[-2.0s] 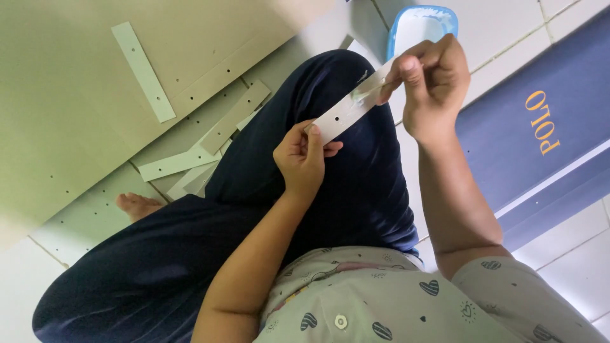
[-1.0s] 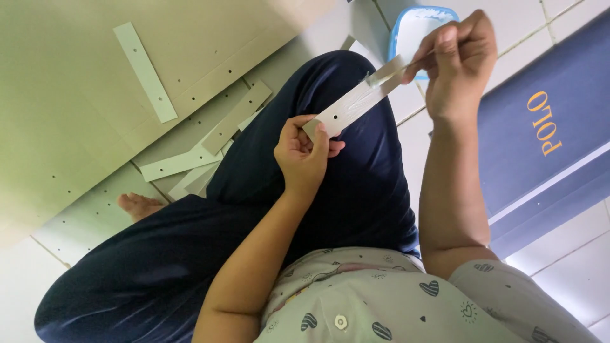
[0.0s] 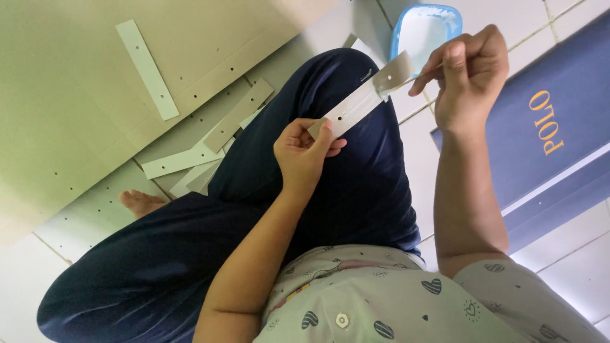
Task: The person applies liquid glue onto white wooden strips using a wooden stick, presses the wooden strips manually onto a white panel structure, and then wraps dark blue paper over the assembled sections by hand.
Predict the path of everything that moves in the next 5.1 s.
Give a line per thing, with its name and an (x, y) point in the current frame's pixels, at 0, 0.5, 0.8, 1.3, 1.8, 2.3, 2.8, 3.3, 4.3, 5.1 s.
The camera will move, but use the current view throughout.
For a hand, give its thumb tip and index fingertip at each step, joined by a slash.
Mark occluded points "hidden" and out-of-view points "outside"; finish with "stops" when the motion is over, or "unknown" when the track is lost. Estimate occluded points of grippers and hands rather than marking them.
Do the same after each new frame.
thin wooden glue stick: (422, 74) (421, 74) (371, 104) (374, 88) (379, 86) (406, 80) (420, 62) (418, 62) (392, 88) (430, 64)
right hand: (458, 45)/(459, 58) (455, 46)/(457, 60) (391, 76)/(397, 89) (400, 56)/(405, 71) (399, 61)/(405, 71) (426, 58)/(442, 72) (449, 36)/(457, 51) (434, 33)/(445, 61) (421, 52)/(429, 68) (469, 32)/(467, 51)

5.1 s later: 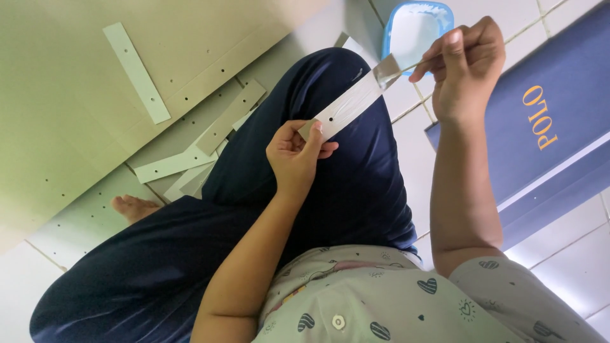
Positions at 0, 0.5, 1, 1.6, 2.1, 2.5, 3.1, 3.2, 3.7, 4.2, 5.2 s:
thin wooden glue stick: (419, 63) (419, 66) (402, 77) (394, 87) (410, 68) (385, 76) (406, 61) (391, 69) (418, 56) (368, 91) (372, 97)
right hand: (456, 31)/(455, 49) (457, 29)/(455, 50) (440, 36)/(443, 59) (426, 54)/(433, 72) (450, 32)/(452, 53) (419, 37)/(423, 56) (446, 23)/(447, 45) (427, 29)/(430, 49) (469, 16)/(468, 38) (390, 53)/(396, 71) (395, 59)/(403, 78)

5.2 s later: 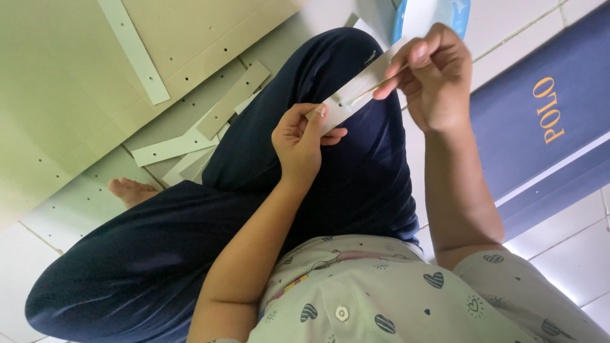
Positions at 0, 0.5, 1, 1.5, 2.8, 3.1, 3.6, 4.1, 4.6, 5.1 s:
white strip with two holes: (358, 87) (359, 89) (362, 86) (363, 85) (361, 88) (362, 85) (399, 27) outside (326, 44) (241, 45)
thin wooden glue stick: (384, 82) (423, 54) (435, 46) (396, 66) (402, 60) (380, 76) (459, 28) hidden hidden (456, 45)
left hand: (323, 110)/(329, 111) (323, 110)/(328, 112) (323, 110)/(329, 113) (323, 111)/(328, 113) (323, 111)/(329, 112) (323, 110)/(329, 111) (366, 56)/(367, 53) (409, 6)/(415, 3) (252, 68)/(261, 68) (53, 174)/(66, 145)
right hand: (411, 42)/(418, 63) (462, 16)/(461, 38) (482, 6)/(478, 34) (431, 25)/(431, 49) (445, 23)/(447, 48) (421, 36)/(428, 58) (498, 13)/(493, 24) (447, 30)/(468, 27) (422, 6)/(427, 31) unknown

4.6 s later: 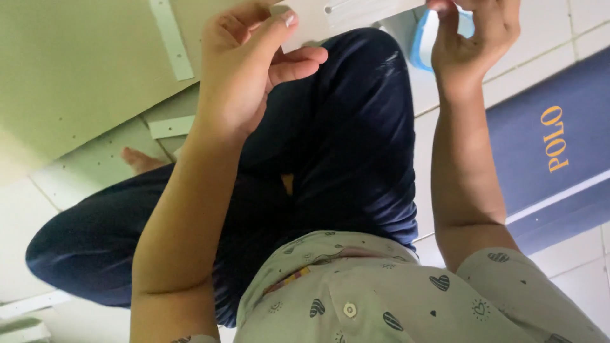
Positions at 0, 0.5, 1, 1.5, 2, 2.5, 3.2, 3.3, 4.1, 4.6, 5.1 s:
white strip with two holes: (362, 11) (275, 16) (227, 19) (240, 45) stops
left hand: (294, 16)/(301, 19) (87, 95)/(103, 70) (189, 40)/(189, 40) (199, 52)/(194, 52) (198, 55)/(197, 56) (199, 53)/(199, 55) (203, 53)/(194, 53) (207, 53)/(194, 53) (209, 65)/(210, 52) (213, 69)/(213, 56) (212, 65)/(220, 63)

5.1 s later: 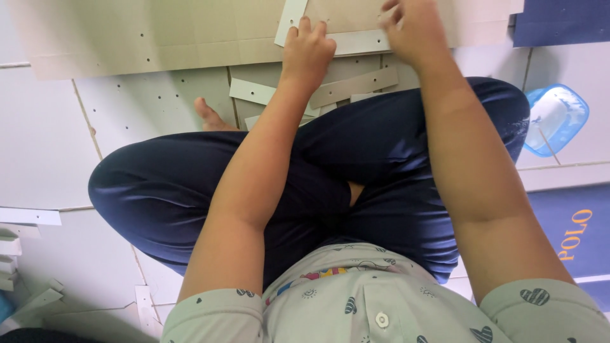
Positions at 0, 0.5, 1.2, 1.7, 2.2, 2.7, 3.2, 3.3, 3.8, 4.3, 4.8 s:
white strip with two holes: (351, 43) (351, 42) (353, 44) (353, 42) (350, 42) (351, 42) (349, 41) (350, 38) (350, 24) stops
left hand: (310, 52)/(320, 54) (307, 57)/(323, 55) (318, 59)/(327, 55) (319, 52)/(331, 47) (320, 53)/(330, 50) (315, 57)/(330, 50) (321, 51)/(330, 50) (324, 46)/(330, 45) (323, 41)/(334, 22) (333, 45)/(335, 21) (330, 51)/(333, 21)
right hand: (384, 23)/(385, 13) (364, 43)/(357, 43) (392, 96)/(368, 50) (400, 77)/(386, 37) (399, 77)/(384, 39) (396, 76)/(384, 38) (367, 80)/(354, 24) (363, 72)/(354, 22) (364, 48)/(355, 13) (371, 55)/(366, 10) (374, 54)/(372, 10)

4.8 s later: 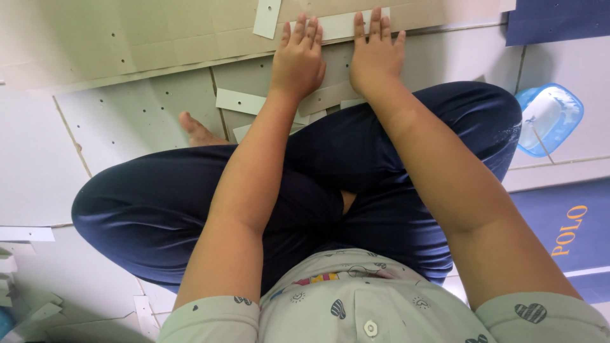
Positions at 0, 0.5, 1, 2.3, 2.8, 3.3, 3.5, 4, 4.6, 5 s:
white strip with two holes: (338, 26) (339, 28) (340, 26) (342, 47) stops
left hand: (320, 55)/(322, 25) (321, 60)/(332, 28) (304, 49)/(310, 18) (312, 61)/(310, 39) (311, 61)/(311, 43) (311, 62)/(310, 48) (311, 62)/(310, 51) (311, 62)/(309, 51) (318, 69)/(314, 46) (314, 54)/(309, 45)
right hand: (365, 59)/(361, 13) (350, 61)/(337, 20) (370, 60)/(361, 15) (386, 54)/(378, 46) (387, 55)/(377, 52) (387, 54)/(377, 53) (387, 55)/(377, 57) (385, 55)/(376, 52) (365, 75)/(354, 44) (407, 65)/(388, 33)

